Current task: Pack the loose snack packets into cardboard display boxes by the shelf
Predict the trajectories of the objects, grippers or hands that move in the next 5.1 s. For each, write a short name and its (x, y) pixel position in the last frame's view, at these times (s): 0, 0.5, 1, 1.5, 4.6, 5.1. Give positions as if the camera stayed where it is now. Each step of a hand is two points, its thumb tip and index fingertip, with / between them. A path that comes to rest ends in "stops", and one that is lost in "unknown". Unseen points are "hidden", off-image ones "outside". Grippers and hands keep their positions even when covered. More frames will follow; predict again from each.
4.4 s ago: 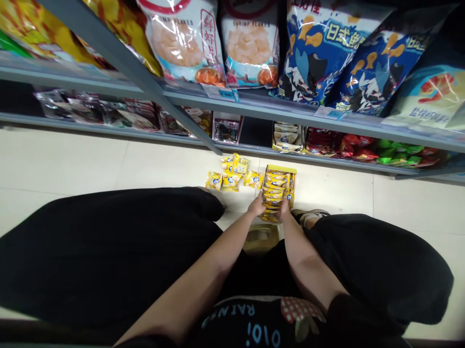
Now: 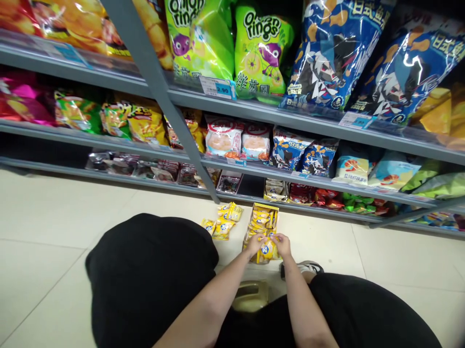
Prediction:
small yellow snack packet: (267, 249) (266, 251) (277, 247) (273, 240) hidden hidden
right hand: (271, 238)/(273, 238) (277, 237)/(276, 241) (275, 245)/(278, 246) (278, 234)/(281, 238) (270, 234)/(272, 235) (268, 231)/(268, 228)

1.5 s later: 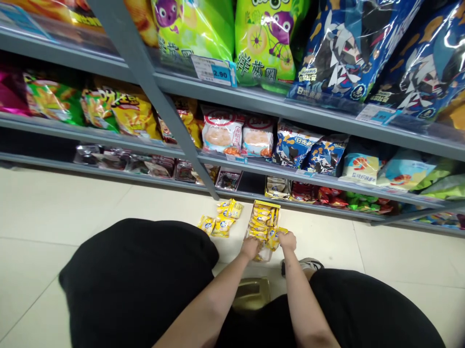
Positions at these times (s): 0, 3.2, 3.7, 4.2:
left hand: (259, 246)/(260, 244) (245, 236)/(250, 225) (245, 236)/(251, 225) (245, 214)/(245, 211)
right hand: (279, 232)/(283, 236) (272, 232)/(273, 233) (269, 228)/(270, 225) (276, 228)/(277, 229)

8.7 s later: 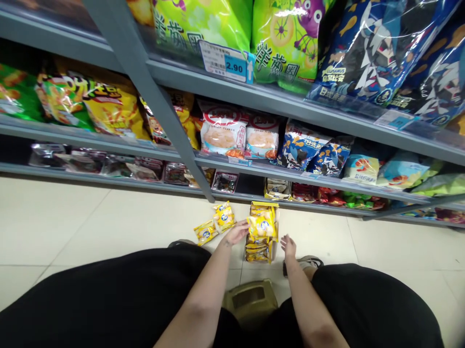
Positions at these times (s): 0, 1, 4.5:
small yellow snack packet: (262, 227) (292, 242) hidden
small yellow snack packet: (225, 217) (225, 217) (235, 209)
left hand: (251, 226)/(251, 222) (283, 246)/(282, 247) (235, 216)/(236, 216)
right hand: (290, 232)/(281, 235) (294, 242)/(290, 246) (277, 223)/(278, 220)

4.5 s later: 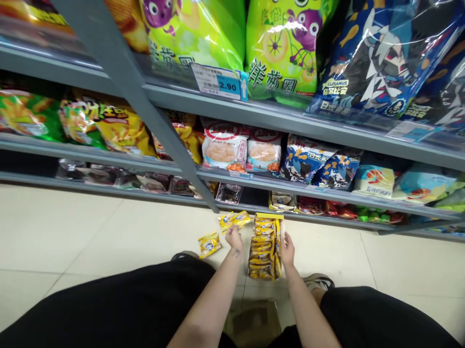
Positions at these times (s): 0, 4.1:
small yellow snack packet: (226, 221) (219, 235)
left hand: (238, 229)/(239, 229) (222, 236)/(218, 236)
right hand: (282, 237)/(282, 233) (262, 255)/(258, 249)

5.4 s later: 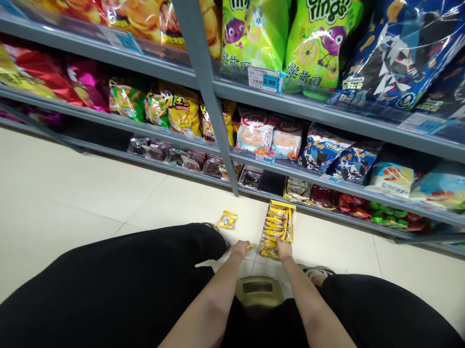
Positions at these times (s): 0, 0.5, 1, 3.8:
small yellow snack packet: (227, 220) (227, 220) (227, 220) (273, 218)
small yellow snack packet: (248, 247) (255, 234) (260, 220) hidden
right hand: (280, 248)/(277, 239) (266, 254)/(267, 253) (275, 217)/(272, 218) (289, 212)/(288, 213)

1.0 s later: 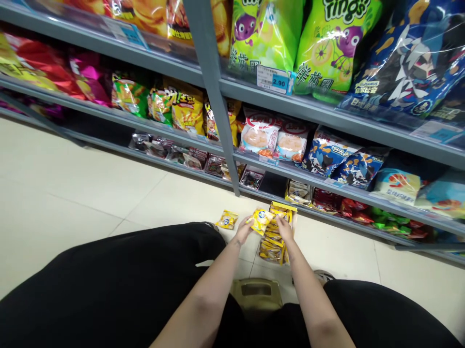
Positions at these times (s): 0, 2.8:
small yellow snack packet: (227, 220) (274, 220)
right hand: (276, 219)/(272, 220) (290, 215)/(289, 215)

